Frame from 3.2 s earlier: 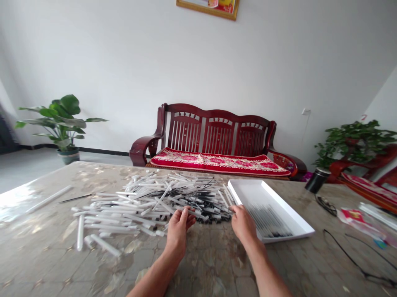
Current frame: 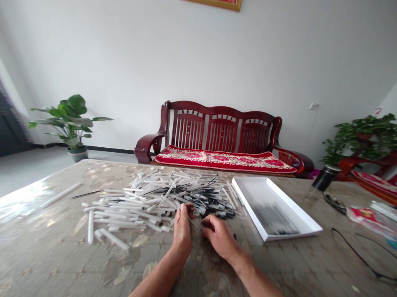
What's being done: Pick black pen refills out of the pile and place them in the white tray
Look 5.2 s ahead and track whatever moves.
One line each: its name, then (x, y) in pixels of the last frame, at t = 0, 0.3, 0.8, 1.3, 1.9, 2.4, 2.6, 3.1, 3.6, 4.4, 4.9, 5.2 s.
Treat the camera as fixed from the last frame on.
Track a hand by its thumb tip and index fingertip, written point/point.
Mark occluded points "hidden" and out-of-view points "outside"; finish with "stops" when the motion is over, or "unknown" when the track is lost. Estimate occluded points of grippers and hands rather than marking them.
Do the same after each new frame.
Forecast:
translucent white pen: (188, 216) (187, 210) (198, 211) (200, 213) (220, 202) (274, 206) (294, 205) (288, 216) hidden hidden hidden hidden
left hand: (185, 202)/(192, 206) (181, 200)/(188, 204) (192, 203)/(193, 209) (198, 205)/(198, 210) (210, 215)/(209, 212) (215, 220)/(211, 219) (215, 219)/(211, 220) (215, 219)/(211, 219) (214, 219)/(211, 219) (208, 224)/(209, 221) (206, 220)/(207, 217) (205, 219)/(207, 217)
right hand: (206, 227)/(202, 224) (212, 218)/(208, 216) (216, 215)/(211, 213) (212, 214)/(211, 215) (230, 196)/(226, 196) (273, 189)/(274, 193) (285, 193)/(286, 197) (275, 207)/(278, 204) (283, 207)/(283, 207) (236, 204)/(234, 205) stops

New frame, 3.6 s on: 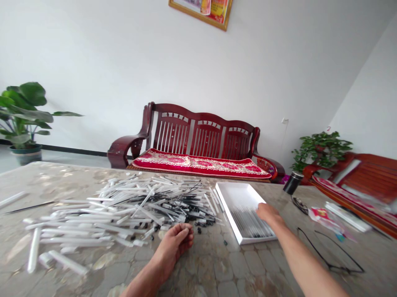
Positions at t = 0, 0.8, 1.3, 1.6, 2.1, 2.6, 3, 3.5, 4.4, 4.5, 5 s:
translucent white pen: hidden hidden (213, 206) (212, 205) (183, 229) (167, 222) (164, 219) (160, 220) (156, 220) (157, 220) (180, 224)
left hand: (194, 228)/(190, 229) (187, 234)/(189, 231) (185, 230)/(186, 226) (184, 229)/(186, 226) (185, 219)/(185, 224) (170, 217)/(168, 217) (167, 216)/(165, 216) (163, 213)/(159, 217) (160, 214)/(157, 218) (162, 213)/(158, 217) (187, 219)/(182, 222)
right hand: (259, 211)/(259, 211) (217, 210)/(215, 211) (217, 210)/(215, 213) (215, 211)/(214, 213) (192, 226)/(189, 229) (189, 208)/(187, 211) (187, 212)/(187, 211) (201, 221)/(196, 222) (206, 223)/(201, 226) (206, 223)/(201, 226) (194, 224)/(196, 229)

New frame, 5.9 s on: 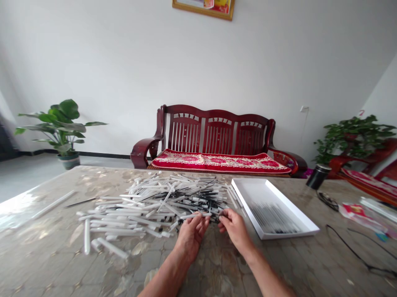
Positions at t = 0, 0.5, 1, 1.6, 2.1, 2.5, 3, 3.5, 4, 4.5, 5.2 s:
translucent white pen: (195, 215) (200, 215) (201, 216) (203, 216) (203, 217) (203, 218) (204, 217) (201, 207) (203, 215) (198, 214) (202, 213)
left hand: (201, 215)/(198, 214) (204, 216)/(200, 215) (206, 214)/(202, 215) (209, 215)/(203, 216) (210, 216)/(204, 217) (210, 216)/(204, 218) (211, 217)/(206, 218) (204, 214)/(203, 215) (199, 218)/(203, 216) (199, 216)/(203, 213) (198, 216)/(202, 212)
right hand: (218, 216)/(219, 218) (215, 213)/(216, 213) (216, 215)/(215, 218) (217, 213)/(215, 225) (215, 216)/(215, 225) (214, 217)/(215, 227) (214, 213)/(216, 233) (224, 211)/(220, 206) (222, 214)/(220, 213) (224, 211)/(219, 209) (225, 206)/(223, 200)

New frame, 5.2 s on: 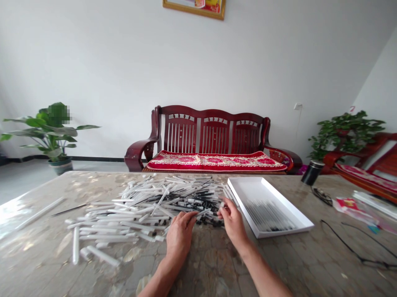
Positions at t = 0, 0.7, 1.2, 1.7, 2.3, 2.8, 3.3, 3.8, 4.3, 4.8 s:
translucent white pen: (197, 214) (205, 215) (206, 215) (212, 211) (274, 191) hidden hidden hidden hidden hidden
translucent white pen: hidden hidden hidden hidden hidden hidden hidden (229, 199) (228, 200) (199, 220)
clear pen cap: (221, 207) (216, 211) (215, 214) (221, 204) (279, 182) hidden hidden hidden hidden hidden
left hand: (193, 218)/(198, 214) (196, 219)/(201, 216) (197, 218)/(203, 214) (203, 219)/(199, 214) (200, 223)/(199, 217) (200, 223)/(200, 218) (193, 215)/(195, 216) (194, 220)/(197, 218) (194, 220)/(198, 218) (200, 213)/(201, 218)
right hand: (220, 207)/(218, 201) (214, 210)/(214, 210) (214, 211)/(213, 214) (212, 209)/(210, 210) (270, 186)/(272, 190) unknown

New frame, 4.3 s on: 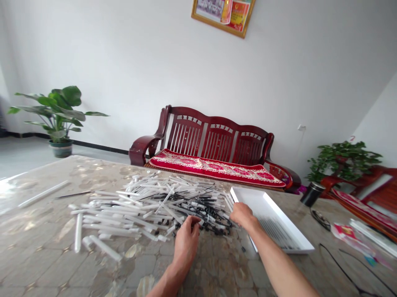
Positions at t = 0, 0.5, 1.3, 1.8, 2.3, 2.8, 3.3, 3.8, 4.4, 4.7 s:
translucent white pen: (231, 209) (203, 225) (184, 217) (184, 216) (201, 219) (192, 218) (191, 217) (195, 218) stops
thin black pen refill: hidden hidden (224, 210) (226, 210) (216, 220) hidden hidden hidden hidden hidden
left hand: (197, 224)/(201, 222) (206, 218)/(205, 223) (189, 212)/(188, 216) (189, 215)/(188, 215) (199, 217)/(199, 218) (196, 217)/(196, 218) stops
right hand: (234, 216)/(233, 215) (211, 225)/(208, 229) (234, 209)/(229, 209) (235, 209)/(232, 210) (222, 218)/(217, 216) (244, 241)/(239, 238) (223, 221)/(222, 221) (212, 217)/(211, 215) (211, 218)/(209, 213) (212, 218)/(211, 217)

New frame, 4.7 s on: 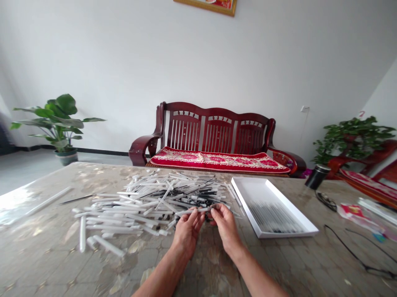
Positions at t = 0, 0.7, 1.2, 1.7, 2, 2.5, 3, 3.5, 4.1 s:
translucent white pen: (194, 211) (194, 212) (195, 212) (199, 214) (198, 213) (200, 214) stops
left hand: (196, 211)/(194, 210) (198, 211)/(195, 210) (198, 212)/(196, 210) (202, 211)/(198, 212) (203, 210)/(198, 212) (204, 211)/(199, 213) (205, 211)/(200, 213) stops
right hand: (211, 209)/(210, 209) (210, 211)/(209, 209) (212, 211)/(209, 210) (214, 210)/(210, 218) (212, 210)/(210, 215) (213, 211)/(213, 220) unknown

